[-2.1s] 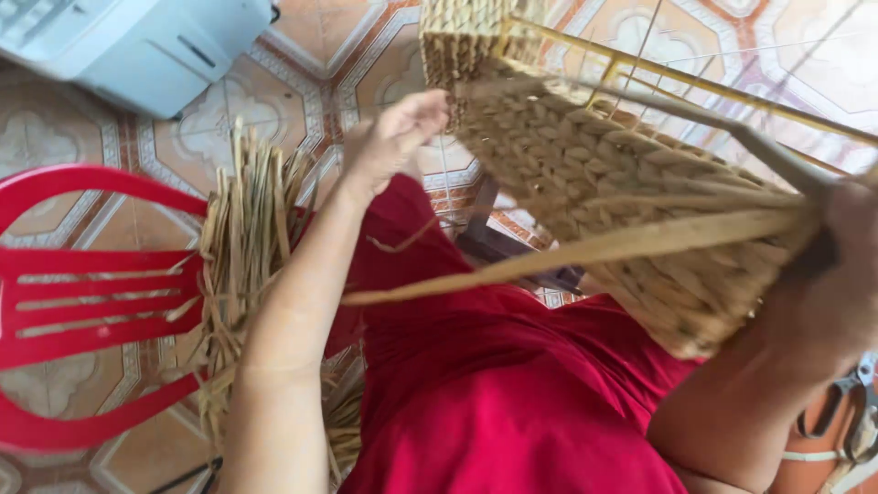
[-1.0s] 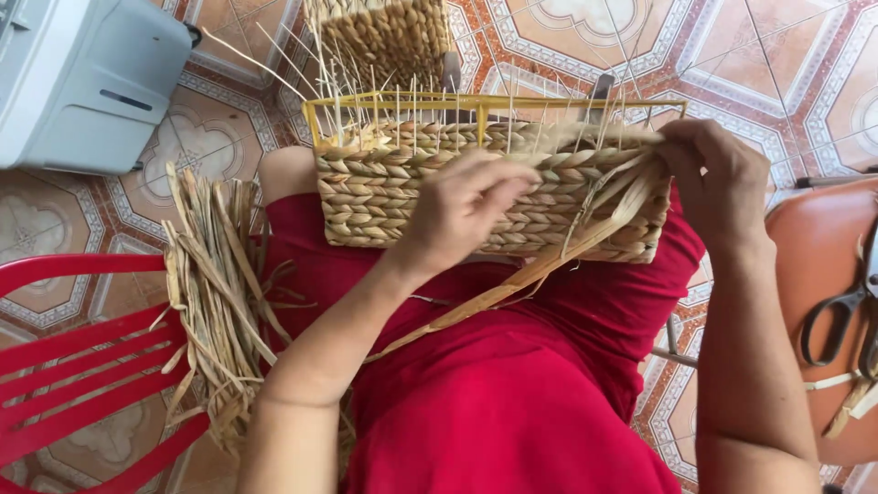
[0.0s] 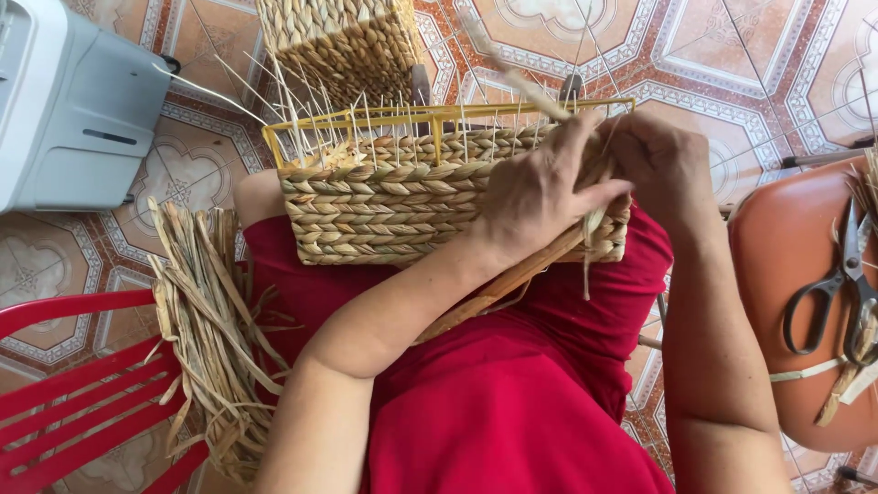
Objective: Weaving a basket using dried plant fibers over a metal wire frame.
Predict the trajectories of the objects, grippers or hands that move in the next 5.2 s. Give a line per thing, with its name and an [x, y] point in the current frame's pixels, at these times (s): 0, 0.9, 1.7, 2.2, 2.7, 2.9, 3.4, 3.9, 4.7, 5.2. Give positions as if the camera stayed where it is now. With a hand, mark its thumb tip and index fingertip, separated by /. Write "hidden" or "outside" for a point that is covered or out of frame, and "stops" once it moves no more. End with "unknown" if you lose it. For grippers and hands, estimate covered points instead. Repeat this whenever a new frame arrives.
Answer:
left hand: [621, 187]/[599, 128] [576, 155]/[556, 146] [572, 163]/[574, 159] [577, 126]/[558, 110] [568, 142]/[559, 150] [583, 137]/[574, 145] [557, 147]/[552, 97] [592, 185]/[534, 147] [471, 89]/[506, 141] [518, 162]/[571, 140]
right hand: [620, 139]/[616, 132] [603, 146]/[604, 131] [627, 134]/[618, 116] [580, 147]/[586, 130] [599, 137]/[604, 119] [600, 139]/[605, 119] [589, 145]/[585, 134] [590, 134]/[602, 132] [570, 153]/[575, 136] [592, 140]/[591, 128]

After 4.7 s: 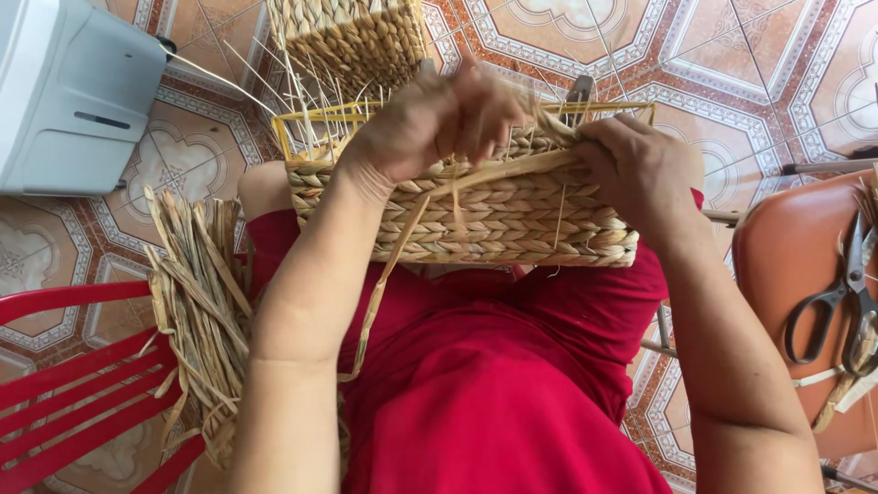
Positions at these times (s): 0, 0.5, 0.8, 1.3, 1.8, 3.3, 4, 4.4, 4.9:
left hand: [477, 88]/[511, 141] [523, 162]/[577, 140] [557, 145]/[581, 128] [599, 169]/[605, 154] [547, 148]/[535, 118] [564, 138]/[571, 143] [462, 188]/[444, 189] [513, 170]/[522, 147] [450, 163]/[474, 189]
right hand: [576, 153]/[581, 136] [598, 141]/[598, 129] [600, 141]/[603, 129] [598, 126]/[593, 121] [573, 143]/[571, 131] [581, 144]/[584, 123] [563, 133]/[571, 127] [588, 122]/[589, 116] [539, 168]/[537, 143]

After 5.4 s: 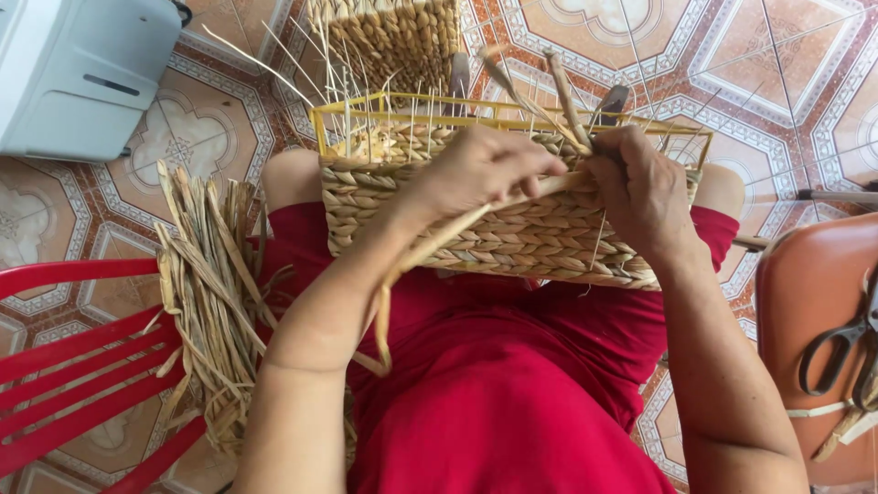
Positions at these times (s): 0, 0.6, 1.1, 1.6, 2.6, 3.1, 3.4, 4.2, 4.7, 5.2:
left hand: [537, 152]/[550, 167] [582, 204]/[586, 178] [546, 196]/[543, 146] [504, 136]/[507, 158] [503, 157]/[486, 128] [539, 207]/[521, 163] [508, 158]/[510, 151] [566, 154]/[551, 150] [475, 172]/[462, 156] [269, 178]/[271, 154]
right hand: [594, 159]/[603, 149] [586, 165]/[581, 150] [588, 148]/[597, 137] [553, 179]/[557, 150] [561, 154]/[555, 142] [570, 147]/[579, 128] [549, 184]/[548, 151] [569, 147]/[569, 141] [536, 162]/[524, 153] [762, 172]/[758, 156]

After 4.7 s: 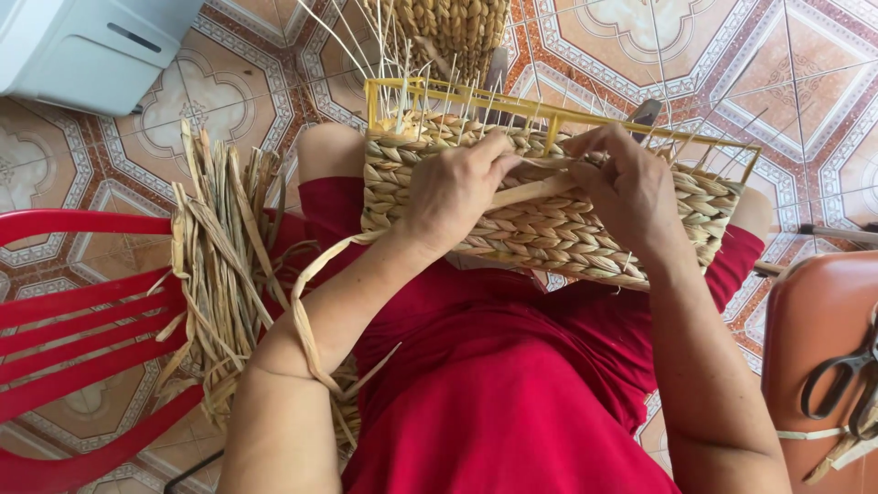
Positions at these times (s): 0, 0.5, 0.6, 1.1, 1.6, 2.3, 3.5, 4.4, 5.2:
woven basket with yellow wire frame: [549, 189] [554, 190] [554, 188] [573, 188] [624, 155] [621, 172] [594, 187] stops
dried plant fiber strand: hidden hidden hidden hidden hidden [246, 230] [459, 196] [449, 195] [445, 202]
left hand: [520, 163]/[508, 145] [311, 141]/[314, 119] [340, 157]/[352, 142] [388, 211]/[379, 175] [278, 219]/[259, 223] [232, 180]/[235, 181] [617, 176]/[611, 163] [558, 200]/[603, 152] [571, 168]/[570, 173]
right hand: [583, 160]/[572, 150] [798, 196]/[796, 181] [761, 210]/[752, 188] [760, 216]/[741, 218] [816, 229]/[791, 221] [809, 246]/[796, 242] [640, 178]/[652, 184] [646, 140]/[653, 140] [601, 168]/[599, 163]

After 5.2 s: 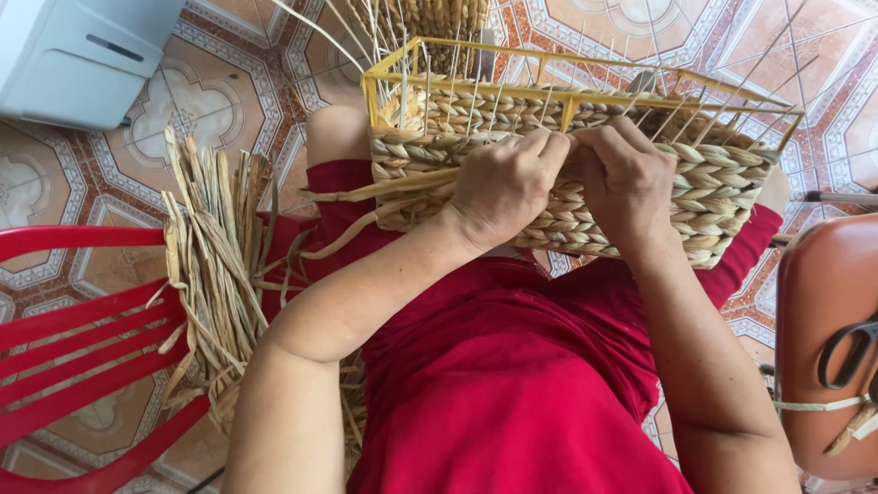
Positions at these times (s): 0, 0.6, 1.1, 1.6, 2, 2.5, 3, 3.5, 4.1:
dried plant fiber strand: [418, 181] [405, 189] [395, 223] [406, 211] [419, 217] [501, 209] stops
left hand: [553, 146]/[552, 151] [562, 177]/[553, 134] [543, 141]/[549, 134] [563, 111]/[555, 115] [545, 107]/[542, 113] [543, 137]/[528, 128] [464, 118]/[470, 122] [426, 133]/[440, 134] [375, 139]/[399, 152]
right hand: [583, 144]/[580, 140] [589, 132]/[606, 119] [586, 160]/[576, 120] [573, 151]/[565, 132] [586, 105]/[608, 95] [629, 107]/[627, 117] outside/[848, 169] outside/[832, 175] [866, 174]/[834, 176]

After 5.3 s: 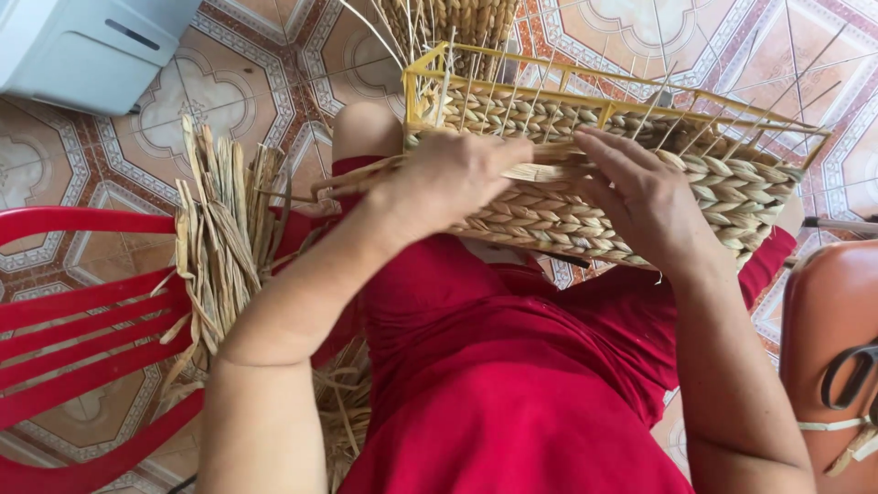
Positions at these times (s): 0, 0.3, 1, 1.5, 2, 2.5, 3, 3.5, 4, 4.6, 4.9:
dried plant fiber strand: [521, 172] [511, 144] [434, 49] [489, 181] [417, 141] [410, 164] [472, 155] [393, 169] [467, 166] [484, 160] [519, 162]
left hand: [512, 166]/[517, 156] [526, 164]/[520, 127] [560, 141]/[562, 135] [576, 194]/[585, 164] [504, 149]/[504, 144] [491, 178]/[527, 138] [411, 107]/[460, 137] [562, 136]/[555, 133] [473, 144]/[456, 129] [488, 165]/[478, 125] [494, 157]/[492, 155]
right hand: [578, 184]/[578, 134] [571, 155]/[577, 138] [592, 139]/[599, 123] [591, 133]/[584, 122] [579, 144]/[583, 137] [603, 133]/[597, 116] [551, 151]/[557, 135] [586, 135]/[589, 125] [552, 137]/[541, 131] [549, 132]/[559, 124] [547, 132]/[561, 126]

